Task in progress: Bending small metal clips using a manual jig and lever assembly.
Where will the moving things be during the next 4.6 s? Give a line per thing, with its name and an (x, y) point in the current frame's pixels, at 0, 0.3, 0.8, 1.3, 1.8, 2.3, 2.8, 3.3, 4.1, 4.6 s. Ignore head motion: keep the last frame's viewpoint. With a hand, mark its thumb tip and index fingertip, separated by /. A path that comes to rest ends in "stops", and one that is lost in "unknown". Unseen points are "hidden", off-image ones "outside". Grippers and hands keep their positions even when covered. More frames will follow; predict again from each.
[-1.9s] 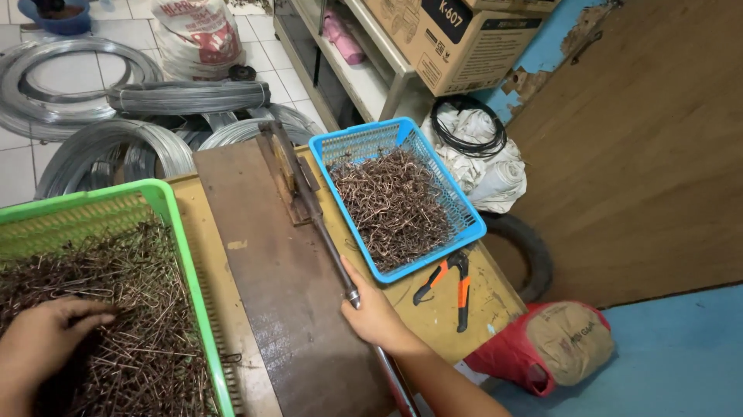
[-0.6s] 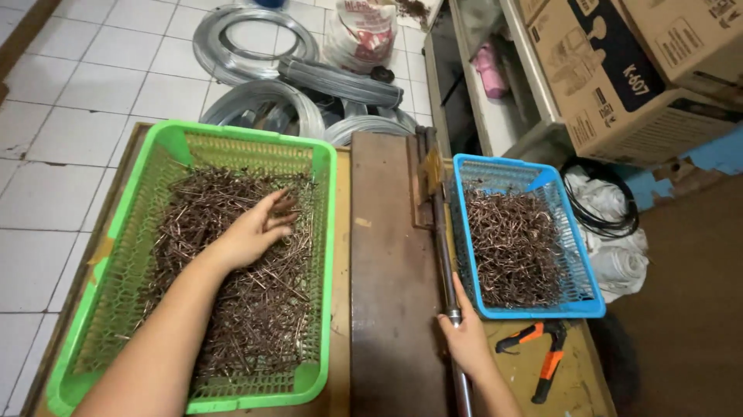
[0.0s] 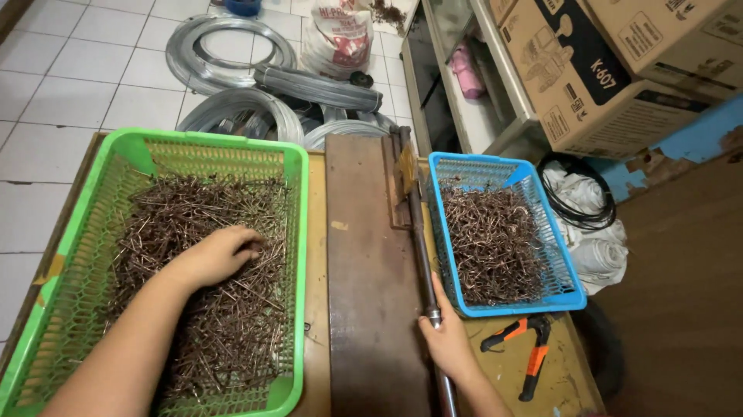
long steel jig lever: (427, 281) (428, 281) (428, 279) (429, 281) (430, 279) (465, 260) (461, 264) (454, 270) (438, 278) (439, 276)
small copper wire clip: hidden hidden hidden hidden (282, 202) (373, 194) (393, 188) (397, 191) (408, 192) (407, 191)
left hand: (256, 255)/(266, 242) (250, 235)/(259, 229) (264, 250)/(266, 257) (248, 264)/(252, 256) (268, 216)/(265, 203) (370, 196)/(375, 190) (384, 191)/(389, 184) (391, 192)/(395, 183) (398, 193)/(397, 193) (398, 193)/(397, 190)
right hand: (424, 320)/(435, 270) (424, 321)/(436, 270) (424, 320)/(434, 271) (420, 316)/(434, 270) (422, 315)/(435, 271) (460, 291)/(475, 237) (457, 300)/(468, 245) (447, 312)/(462, 260) (427, 309)/(444, 269) (429, 308)/(443, 270)

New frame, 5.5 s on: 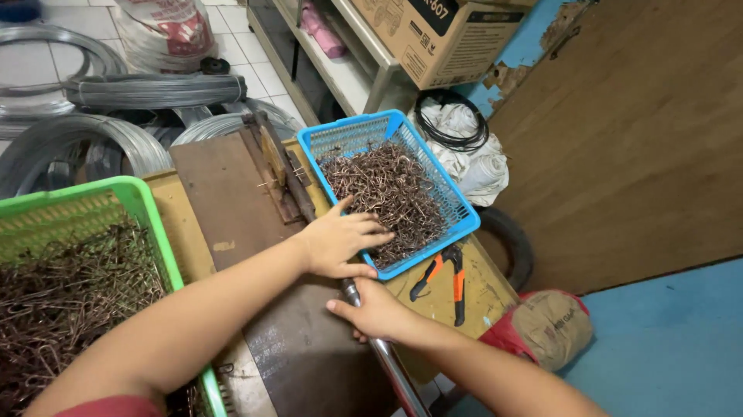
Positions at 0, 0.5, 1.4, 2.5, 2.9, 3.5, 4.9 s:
long steel jig lever: (337, 257) (331, 259) (331, 260) (350, 240) (350, 249) (338, 268) (337, 267)
small copper wire clip: (277, 181) (277, 181) (277, 181) (271, 186) (277, 212) hidden hidden
left hand: (378, 276)/(394, 236) (383, 279)/(398, 239) (383, 272)/(396, 231) (261, 188)/(262, 185) (267, 213)/(270, 212) (288, 165)/(285, 140) (143, 300)/(141, 293)
right hand: (328, 303)/(337, 286) (334, 303)/(338, 290) (341, 297)/(338, 294) (346, 281)/(348, 207) (352, 292)/(353, 220) (343, 308)/(351, 254) (344, 306)/(348, 251)

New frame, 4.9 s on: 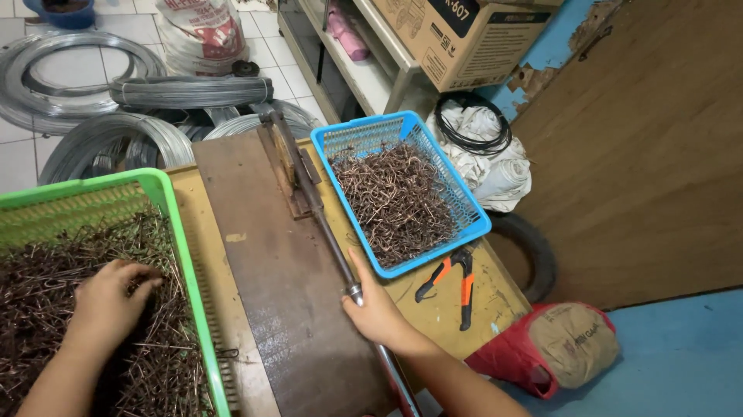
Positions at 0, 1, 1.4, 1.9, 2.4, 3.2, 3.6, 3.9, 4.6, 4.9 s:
long steel jig lever: (339, 259) (341, 259) (340, 259) (346, 256) (352, 234) (352, 234) (351, 236) (349, 245) stops
small copper wire clip: hidden (117, 254) (114, 283) (213, 222) (279, 180) (283, 174) (284, 174) (290, 179) (297, 179) (298, 179)
left hand: (159, 281)/(159, 274) (105, 261)/(100, 258) (84, 260)/(127, 266) (211, 222)/(216, 213) (273, 185)/(269, 182) (276, 173)/(273, 170) (282, 171)/(278, 166) (280, 177)/(272, 161) (285, 179)/(288, 184) (286, 178)/(289, 181)
right hand: (343, 298)/(351, 245) (343, 297)/(351, 247) (343, 299)/(350, 247) (346, 297)/(347, 245) (357, 280)/(350, 229) (354, 277)/(349, 225) (354, 278)/(350, 226) (342, 280)/(347, 230) (344, 283)/(346, 236) (345, 285)/(346, 243)

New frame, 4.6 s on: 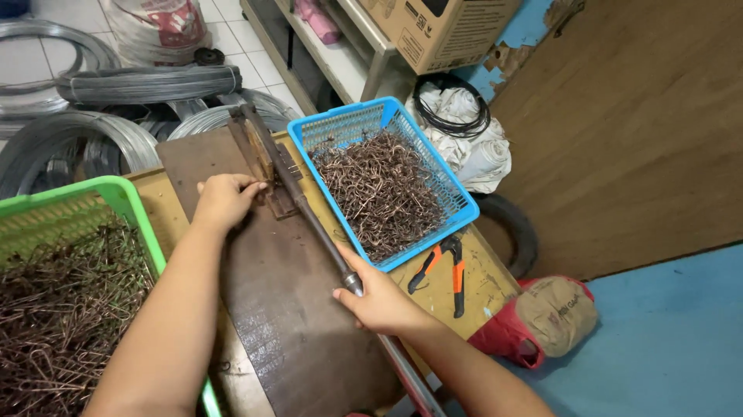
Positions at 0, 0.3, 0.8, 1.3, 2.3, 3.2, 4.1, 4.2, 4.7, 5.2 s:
left hand: (260, 181)/(264, 187) (261, 180)/(265, 183) (259, 179)/(264, 182) (260, 180)/(263, 182) (381, 270)/(396, 213) (383, 267)/(396, 220) (382, 257)/(395, 211) (382, 257)/(395, 210) (262, 181)/(244, 161) (259, 182)/(255, 178)
right hand: (334, 295)/(332, 243) (335, 296)/(332, 249) (335, 290)/(335, 242) (334, 290)/(333, 241) (323, 294)/(337, 274) (338, 290)/(343, 295) (341, 290)/(339, 288) (343, 292)/(339, 286) (336, 291)/(342, 279) (330, 297)/(341, 255)

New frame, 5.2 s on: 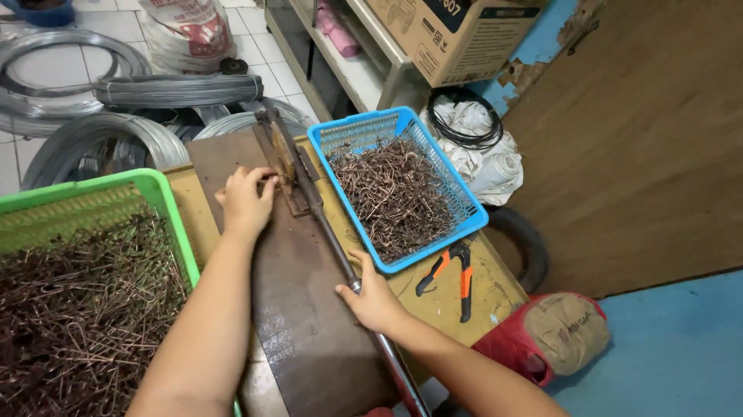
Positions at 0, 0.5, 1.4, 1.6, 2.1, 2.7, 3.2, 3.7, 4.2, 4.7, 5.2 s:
long steel jig lever: (340, 255) (356, 232) (350, 253) (346, 257) stops
small copper wire clip: (283, 180) (281, 186) (251, 198) (240, 166) hidden hidden hidden hidden hidden hidden hidden
small copper wire clip: hidden hidden hidden hidden hidden hidden hidden hidden (141, 274) (148, 243) (135, 253)
left hand: (275, 180)/(272, 176) (272, 186)/(272, 182) (244, 197)/(244, 195) (235, 166)/(230, 167) (241, 150)/(243, 144) (155, 251)/(122, 223) (179, 284)/(161, 280) (172, 287)/(165, 287) (140, 253)/(144, 233) (156, 248)/(151, 235) (123, 233)/(149, 231)
right hand: (337, 289)/(349, 251) (349, 257)/(358, 208) (350, 294)/(353, 248) (348, 290)/(353, 248) (346, 287)/(353, 242) (343, 288)/(344, 241) (343, 287)/(342, 241) stops

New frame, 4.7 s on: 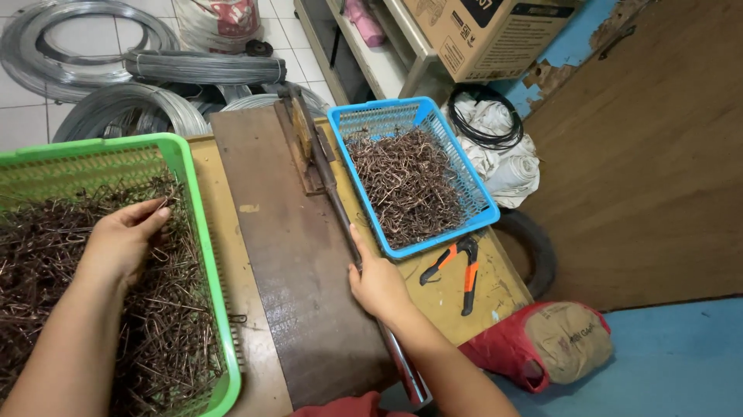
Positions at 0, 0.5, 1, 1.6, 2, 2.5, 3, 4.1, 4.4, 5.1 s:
small copper wire clip: (161, 207) (148, 216) (194, 206) (283, 163) (263, 187) (287, 162) (300, 160) stops
left hand: (169, 213)/(164, 200) (139, 195)/(163, 196) (188, 205)/(189, 199) (274, 166)/(265, 166) (255, 173)/(256, 180) (276, 161)/(264, 162) (291, 151)/(282, 161) (294, 155)/(293, 159) (296, 154)/(294, 158) (291, 153)/(281, 158)
right hand: (353, 266)/(353, 222) (351, 266)/(352, 223) (350, 269)/(352, 224) (351, 273)/(351, 227) (349, 282)/(352, 231) (358, 271)/(355, 220) (354, 266)/(352, 216) stops

